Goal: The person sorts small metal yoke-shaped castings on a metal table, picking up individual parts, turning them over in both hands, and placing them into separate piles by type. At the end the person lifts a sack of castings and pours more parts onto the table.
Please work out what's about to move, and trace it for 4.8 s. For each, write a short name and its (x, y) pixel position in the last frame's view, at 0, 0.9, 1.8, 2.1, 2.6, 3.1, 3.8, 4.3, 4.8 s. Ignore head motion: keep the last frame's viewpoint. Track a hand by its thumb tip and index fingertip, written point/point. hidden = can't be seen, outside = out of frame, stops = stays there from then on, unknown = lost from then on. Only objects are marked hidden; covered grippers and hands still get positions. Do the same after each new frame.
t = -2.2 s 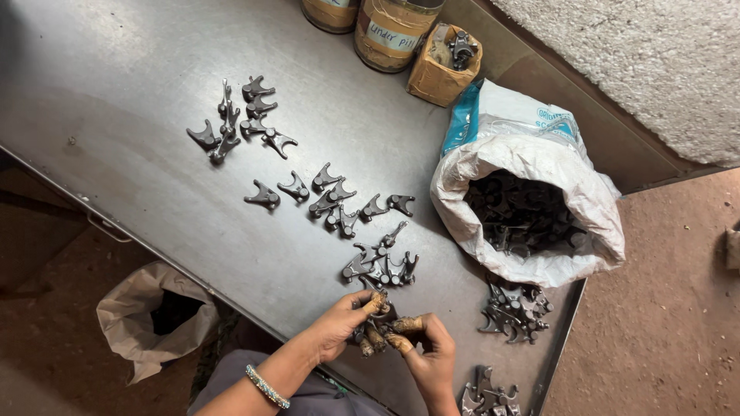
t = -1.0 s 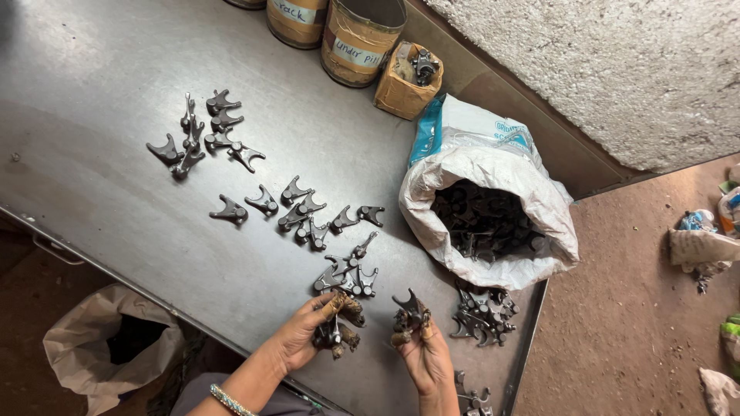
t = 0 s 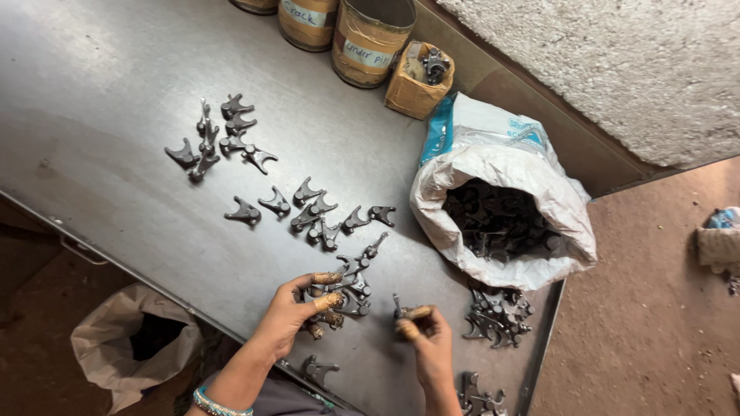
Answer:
handful of metal yoke castings: (320, 310) (305, 314) (350, 326) (337, 325) (347, 332) (317, 331) (318, 328) (337, 326) hidden
metal yoke casting: (399, 312) (377, 302) hidden hidden hidden hidden hidden hidden hidden
metal yoke casting: hidden (364, 271) (364, 271) (371, 276) (417, 307) (357, 301) hidden hidden hidden
metal yoke casting: hidden hidden hidden hidden hidden hidden (402, 279) (424, 291) hidden
left hand: (334, 297)/(339, 280) (322, 303)/(326, 277) (350, 298)/(366, 297) (336, 295)/(348, 295) (348, 303)/(365, 300) (313, 293)/(334, 292) (315, 292)/(333, 290) (334, 294)/(345, 291) (492, 202)/(479, 181)
right hand: (403, 316)/(409, 311) (384, 309)/(384, 295) (394, 305)/(392, 295) (382, 288)/(377, 270) (432, 307)/(424, 301) (361, 315)/(357, 284) (396, 294)/(413, 274) (439, 287)/(434, 285) (529, 238)/(535, 229)

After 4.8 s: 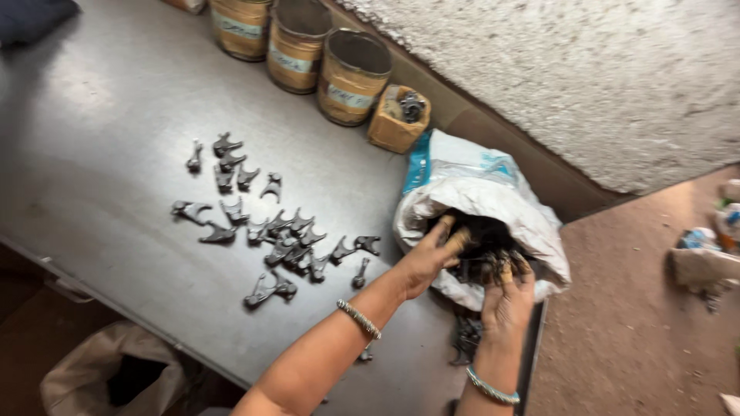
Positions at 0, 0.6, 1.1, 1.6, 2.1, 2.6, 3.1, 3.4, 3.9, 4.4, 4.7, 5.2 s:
metal yoke casting: (365, 352) (360, 341) (397, 355) (367, 324) hidden hidden hidden hidden hidden hidden hidden hidden
pile of metal yoke castings: (289, 252) (295, 254) (350, 292) (349, 285) stops
metal yoke casting: hidden hidden hidden hidden (385, 343) (400, 345) (386, 341) (337, 339) hidden hidden hidden hidden
metal yoke casting: hidden hidden hidden hidden hidden hidden hidden hidden (348, 348) (395, 345) (382, 340) (353, 336)
handful of metal yoke castings: hidden hidden hidden (311, 336) (300, 361) (318, 366) (320, 367) (311, 362) (302, 324) (321, 336) (328, 345) (302, 346)
left hand: (469, 231)/(457, 211) (283, 311)/(276, 230) (345, 333)/(334, 270) (312, 307)/(316, 308) (322, 353)/(319, 345) (330, 342)/(332, 343) (334, 337)/(340, 339) (313, 315)/(339, 318) (320, 302)/(323, 289) (339, 322)/(337, 302) (336, 320)/(343, 319) (311, 309)/(320, 307)
right hand: (506, 264)/(511, 255) (354, 352)/(365, 344) (410, 351)/(405, 346) (361, 327)/(371, 309) (388, 350)/(397, 345) (417, 342)/(413, 338) (378, 355)/(403, 337) (356, 352)/(361, 333) (341, 365)/(354, 353) (405, 344)/(396, 330) (397, 343)/(392, 334) (351, 346)/(362, 331)

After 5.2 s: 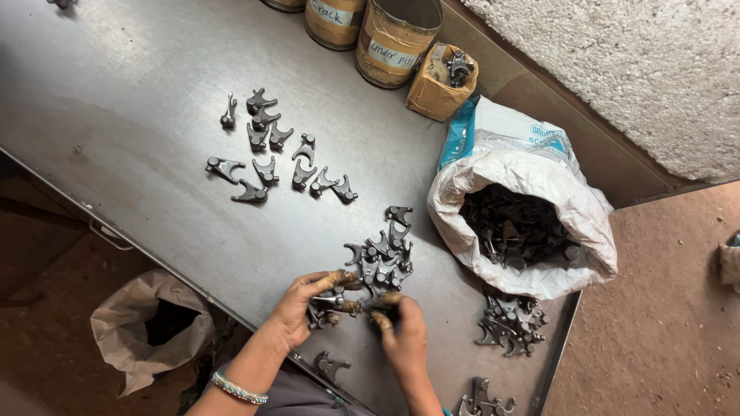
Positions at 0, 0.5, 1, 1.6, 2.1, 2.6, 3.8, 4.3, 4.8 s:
handful of metal yoke castings: (327, 309) (347, 333) (353, 319) (355, 321) (345, 316) (353, 309) hidden hidden hidden
metal yoke casting: hidden hidden (394, 288) (424, 311) (371, 295) hidden hidden hidden hidden
metal yoke casting: hidden hidden hidden hidden (390, 277) (425, 299) hidden hidden hidden
pile of metal yoke castings: (272, 154) (272, 154) (272, 154) (272, 154) (272, 154) (272, 154) (278, 158) (268, 156) (311, 203)
left hand: (337, 274)/(346, 273) (368, 314)/(378, 303) (359, 289)/(368, 282) (365, 295)/(376, 285) (349, 282)/(363, 279) (356, 276)/(373, 276) (277, 208)/(252, 162) (233, 185)/(195, 100) (303, 241)/(283, 169)
right hand: (375, 314)/(386, 300) (427, 312)/(420, 308) (390, 298)/(401, 277) (439, 311)/(432, 307) (382, 290)/(392, 270) (440, 296)/(438, 294) (363, 188)/(369, 175) (218, 100)/(226, 67) (297, 186)/(299, 156)

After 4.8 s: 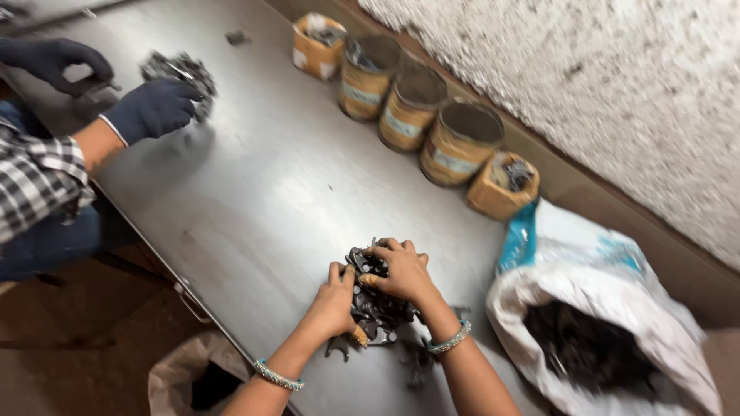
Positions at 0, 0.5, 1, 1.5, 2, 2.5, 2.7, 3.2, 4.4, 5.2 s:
pile of metal yoke castings: (372, 298) (417, 325) stops
left hand: (362, 337)/(350, 263) (362, 405)/(358, 323) outside/(388, 356) outside/(403, 375) outside outside outside outside (414, 404)/(423, 411) (415, 396)/(433, 398)
right hand: (362, 281)/(366, 252) outside outside outside outside outside outside outside outside outside

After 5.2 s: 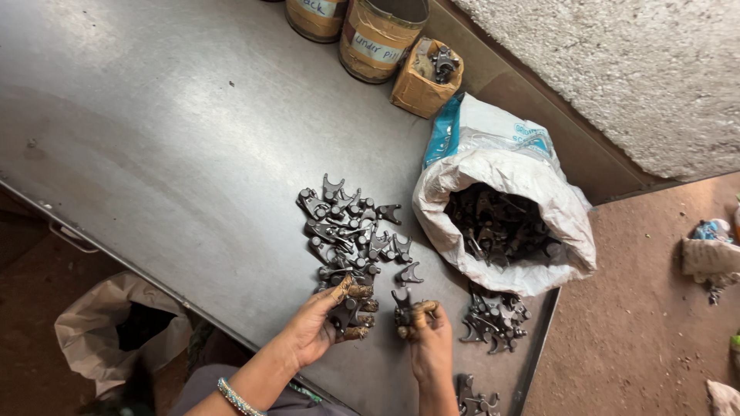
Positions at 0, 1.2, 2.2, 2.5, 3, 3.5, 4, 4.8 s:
white and teal sack of castings: (504, 200) (504, 200) (504, 200) (504, 200) (504, 200) (504, 206) (479, 217) (516, 187)
handful of metal yoke castings: (347, 313) (357, 316) (357, 311) (354, 315) (491, 219) hidden hidden hidden
metal yoke casting: (408, 274) (417, 300) hidden hidden hidden hidden hidden hidden
metal yoke casting: (400, 248) (400, 248) (411, 299) (418, 300) (522, 234) hidden hidden hidden
left hand: (344, 287)/(361, 286) (356, 290)/(373, 286) (348, 277)/(371, 280) (348, 284)/(369, 286) (483, 199)/(476, 181) (463, 195)/(427, 156) (428, 175)/(424, 170) (470, 128)/(456, 118)
right hand: (414, 306)/(416, 305) (432, 302)/(426, 299) (409, 309)/(429, 299) (435, 299)/(427, 299) (520, 236)/(534, 228) (515, 244)/(570, 253) (504, 256)/(514, 253) (552, 221)/(563, 221)

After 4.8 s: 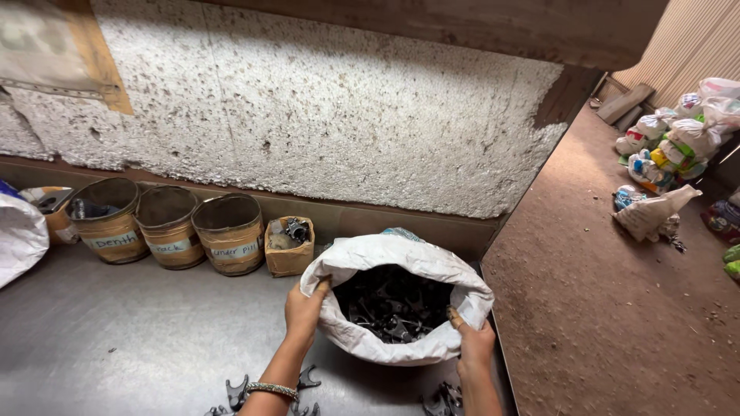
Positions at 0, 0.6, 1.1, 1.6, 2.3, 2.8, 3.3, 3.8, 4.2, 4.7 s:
blue and white printed sack: (17, 237) (17, 237) (17, 237) (17, 237) (17, 237) (17, 237) (17, 237) (17, 237) (158, 276) (162, 290)
left hand: (331, 277)/(322, 272) outside outside outside outside outside outside (173, 407)/(162, 399) (242, 336)/(206, 322) (218, 358)/(222, 355)
right hand: (449, 303)/(459, 296) outside outside outside outside outside outside outside outside outside

